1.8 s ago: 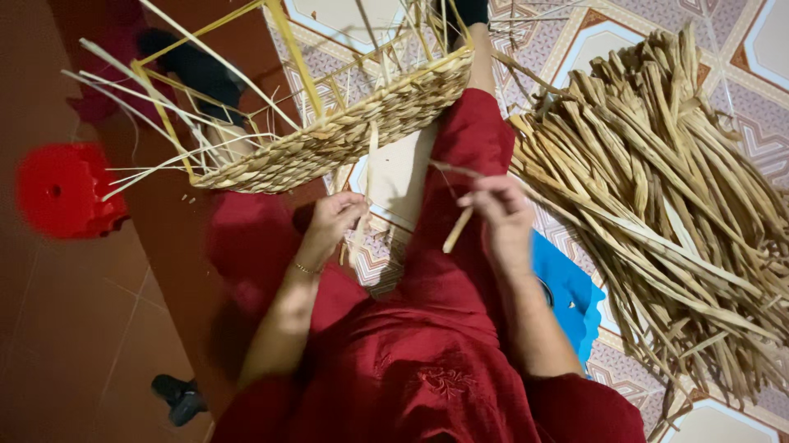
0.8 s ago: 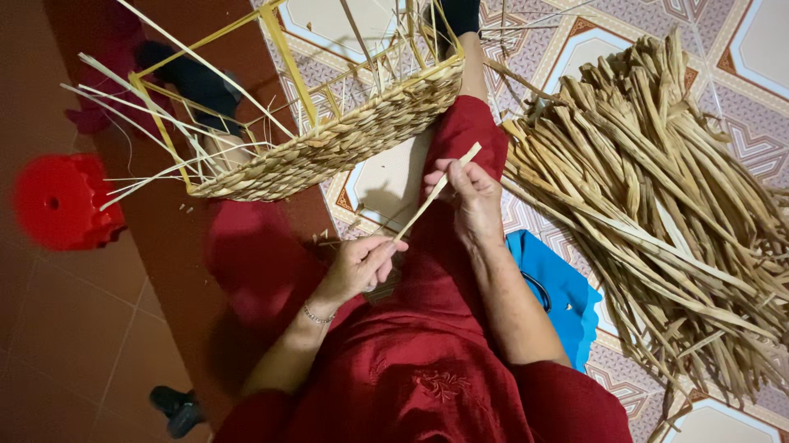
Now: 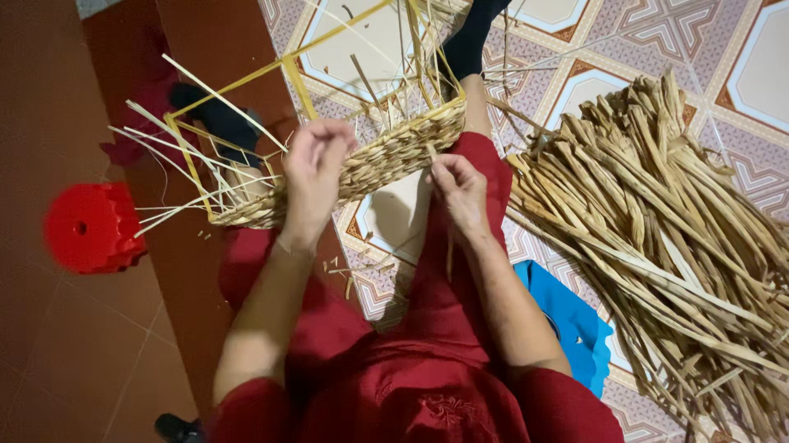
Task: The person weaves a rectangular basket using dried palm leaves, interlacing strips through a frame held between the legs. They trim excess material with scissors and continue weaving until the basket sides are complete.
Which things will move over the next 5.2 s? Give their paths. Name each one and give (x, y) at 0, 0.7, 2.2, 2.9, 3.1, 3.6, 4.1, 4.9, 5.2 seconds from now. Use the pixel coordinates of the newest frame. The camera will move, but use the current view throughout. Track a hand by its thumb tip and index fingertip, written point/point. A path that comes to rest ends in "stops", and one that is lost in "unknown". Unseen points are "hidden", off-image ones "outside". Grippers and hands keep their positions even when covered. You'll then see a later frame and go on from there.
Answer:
dried palm leaf strip: (444, 197) (417, 173) (417, 158) (445, 202) (455, 175) (469, 197) (471, 192) (434, 167) (427, 168)
left hand: (342, 141)/(345, 129) (398, 139)/(403, 132) (399, 125)/(398, 125) (407, 147)/(412, 130) (414, 147)/(418, 140) (407, 144)/(412, 135) (398, 143)/(401, 128) (411, 153)/(410, 138) (410, 153)/(404, 131)
right hand: (436, 164)/(431, 165) (416, 159)/(417, 163) (421, 163)/(422, 162) (439, 186)/(432, 165) (445, 172)/(441, 158) (444, 182)/(442, 169) (444, 181)/(447, 163) (439, 184)/(436, 197) (441, 199)/(439, 204)

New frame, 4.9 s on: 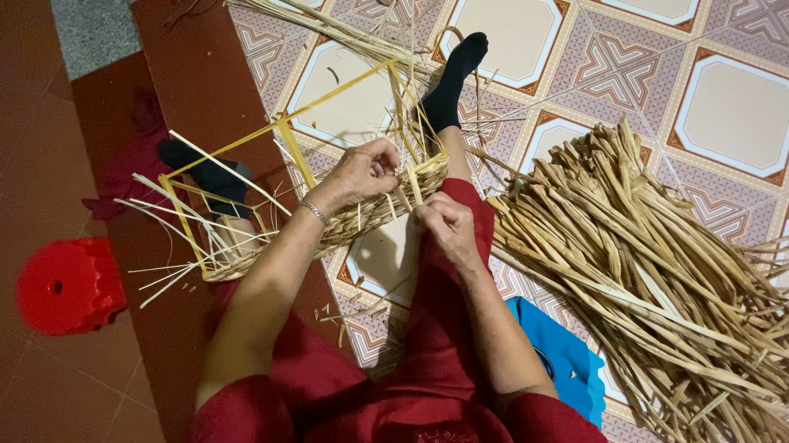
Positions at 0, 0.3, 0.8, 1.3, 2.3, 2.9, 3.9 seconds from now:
dried palm leaf strip: (417, 194) (411, 196) (401, 185) (404, 188) (397, 168) (396, 172) (443, 184)
left hand: (395, 183)/(393, 170) (394, 183)/(387, 163) (400, 187)/(398, 170) (392, 182)/(396, 173) (387, 167)/(392, 150) (390, 171)/(397, 158) (398, 181)/(401, 165)
right hand: (423, 210)/(421, 222) (425, 223)/(424, 228) (405, 171)/(393, 191) (405, 184)/(409, 178) (404, 183)/(413, 182) (400, 184)/(409, 178) (470, 189)/(473, 189)

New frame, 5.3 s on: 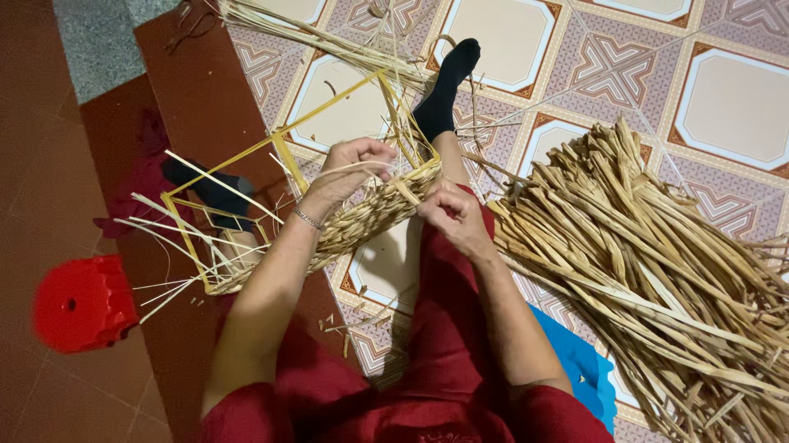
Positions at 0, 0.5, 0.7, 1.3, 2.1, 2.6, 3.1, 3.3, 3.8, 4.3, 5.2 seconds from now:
dried palm leaf strip: (409, 194) (393, 172) (408, 171) (397, 169) (400, 171) (433, 187) (419, 186) (438, 216) (411, 176) (400, 169) (400, 170)
left hand: (388, 162)/(392, 155) (385, 178)/(395, 165) (383, 162)/(391, 158) (403, 170)/(400, 161) (397, 175)/(410, 165) (404, 162)/(401, 162) (392, 152)/(396, 161) (377, 141)/(385, 140) (394, 168)/(401, 150) (395, 165)/(400, 152) (400, 171)/(401, 165)
right hand: (425, 211)/(423, 213) (396, 173)/(402, 189) (420, 164)/(413, 171) (413, 176)/(425, 181) (418, 184)/(424, 184) (455, 203)/(457, 195) (428, 188)/(434, 190) (438, 201)/(431, 191) (413, 171)/(411, 183) (414, 179)/(423, 179) (411, 179)/(415, 176)

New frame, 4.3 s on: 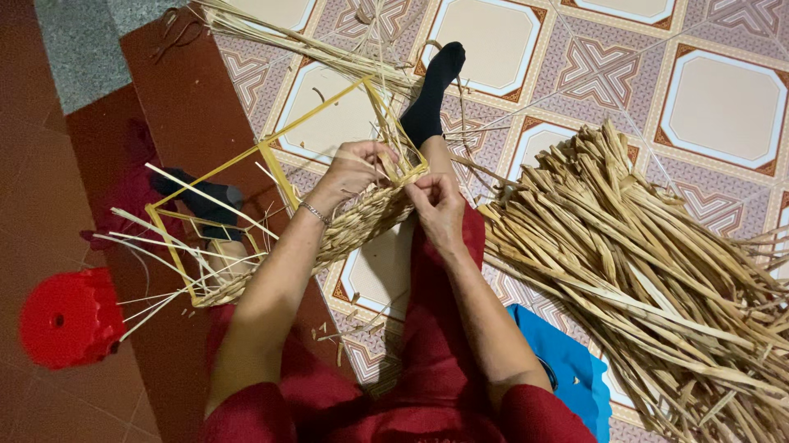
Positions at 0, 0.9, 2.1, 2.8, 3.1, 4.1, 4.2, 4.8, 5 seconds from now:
left hand: (392, 173)/(397, 160) (397, 179)/(398, 173) (397, 181)/(403, 170) (391, 156)/(395, 147) (387, 160)/(388, 158) (404, 171)/(409, 161) (402, 173)/(407, 164) (407, 173)/(409, 167) (409, 175)/(409, 173)
right hand: (410, 186)/(420, 186) (408, 185)/(411, 182) (421, 172)/(411, 172) (414, 180)/(429, 167) (418, 180)/(429, 171) (416, 179)/(425, 178) (416, 181)/(421, 178) stops

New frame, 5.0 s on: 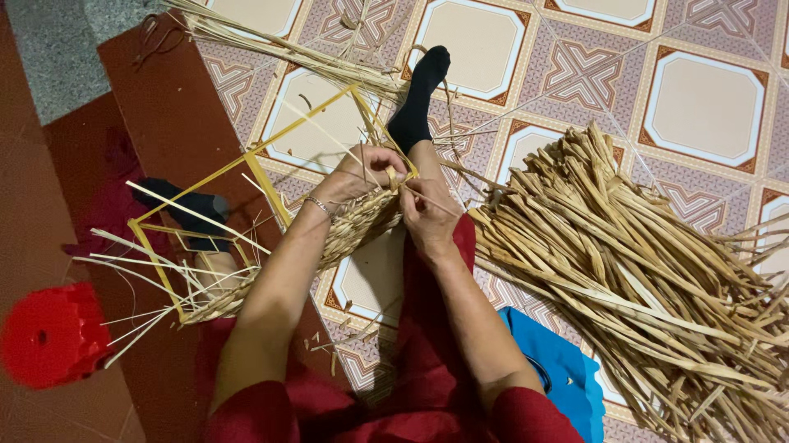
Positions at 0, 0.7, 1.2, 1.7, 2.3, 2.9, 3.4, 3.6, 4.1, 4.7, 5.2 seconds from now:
dried palm leaf strip: (396, 178) (421, 192) (409, 173) (405, 175) (398, 175) (403, 175) (405, 175) (404, 177) (424, 185) (407, 172) (403, 175)
left hand: (401, 177)/(402, 176) (395, 164)/(397, 169) (391, 168)/(399, 166) (391, 170)/(385, 148) (389, 171)/(391, 164) (402, 172)/(400, 165) (397, 175)/(398, 171) (399, 174)/(400, 165) (400, 169)/(401, 167) (401, 164)/(398, 150) (394, 169)/(398, 166)
right hand: (406, 186)/(411, 185) (438, 200)/(443, 204) (420, 178)/(418, 183) (413, 180)/(425, 171) (410, 180)/(419, 174) (409, 183)/(416, 180) (409, 184)/(415, 175) (407, 183)/(412, 180) (440, 184)/(436, 184) (415, 177)/(418, 170) (407, 178)/(412, 171)

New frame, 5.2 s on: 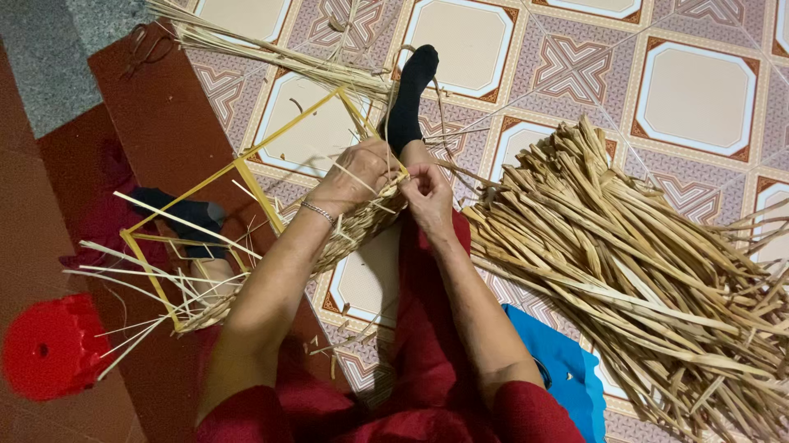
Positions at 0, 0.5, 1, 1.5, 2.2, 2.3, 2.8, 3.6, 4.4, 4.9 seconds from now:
woven rectangular basket with yellow frame: (285, 229) (284, 229) (286, 228) (291, 224) (302, 221) (307, 218) (312, 215) (311, 250) (279, 246) (287, 248)
left hand: (390, 173)/(394, 169) (396, 172)/(400, 166) (392, 176)/(393, 179) (368, 158)/(375, 154) (259, 327)/(258, 317) (233, 332)/(224, 321) (227, 293)/(216, 287) (171, 287)/(174, 276) (154, 313)/(161, 302) (177, 307)/(177, 302)
right hand: (403, 181)/(408, 174) (404, 181)/(417, 175) (401, 187)/(411, 181) (422, 181)/(423, 183) (427, 162)/(433, 163) (429, 163)/(434, 164) (426, 180)/(422, 166) (433, 176)/(431, 175) (539, 319)/(540, 320) (507, 342)/(512, 326)

